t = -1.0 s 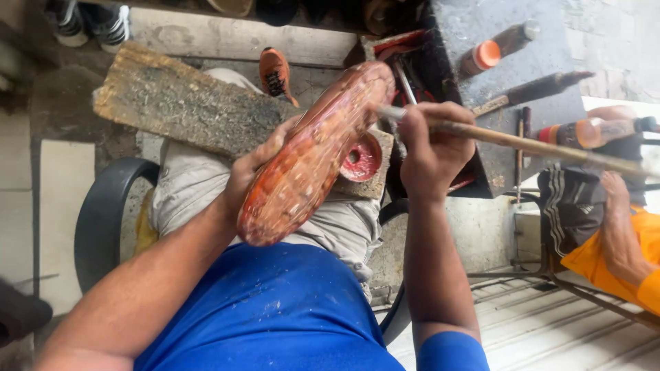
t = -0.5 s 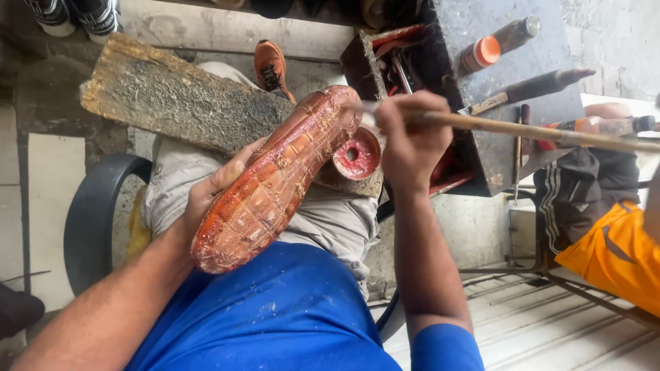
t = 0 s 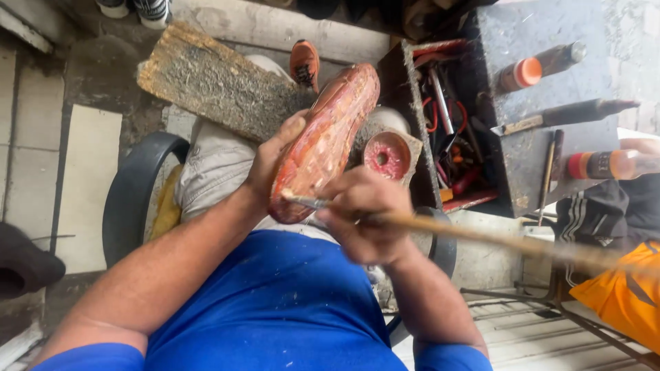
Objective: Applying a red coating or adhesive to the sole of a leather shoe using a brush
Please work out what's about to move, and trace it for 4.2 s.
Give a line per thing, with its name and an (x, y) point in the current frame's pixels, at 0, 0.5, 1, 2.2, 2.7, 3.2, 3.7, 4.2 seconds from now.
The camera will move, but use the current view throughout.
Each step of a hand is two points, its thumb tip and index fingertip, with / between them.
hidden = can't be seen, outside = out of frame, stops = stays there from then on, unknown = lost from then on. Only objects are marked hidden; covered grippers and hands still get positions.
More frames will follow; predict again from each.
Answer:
red-brown leather shoe: (324, 142) (316, 143) (345, 125) (380, 125) (369, 122) (361, 102) (359, 149) (331, 144)
long wooden-handled brush: (480, 237) (492, 216) (492, 168) (497, 141) (511, 155) (487, 204) (603, 158) (458, 139)
left hand: (306, 121)/(319, 112) (299, 110)/(322, 105) (318, 111)/(349, 94) (365, 106)/(375, 101) (354, 97)/(367, 98) (340, 85)/(358, 79) (342, 102)/(365, 97) (287, 137)/(323, 157)
right hand: (325, 193)/(347, 210) (340, 192)/(354, 192) (394, 163)/(402, 159) (395, 157)/(406, 153) (438, 150)/(444, 149) (355, 171)/(374, 170) (481, 123)/(491, 130) (404, 215)/(396, 178)

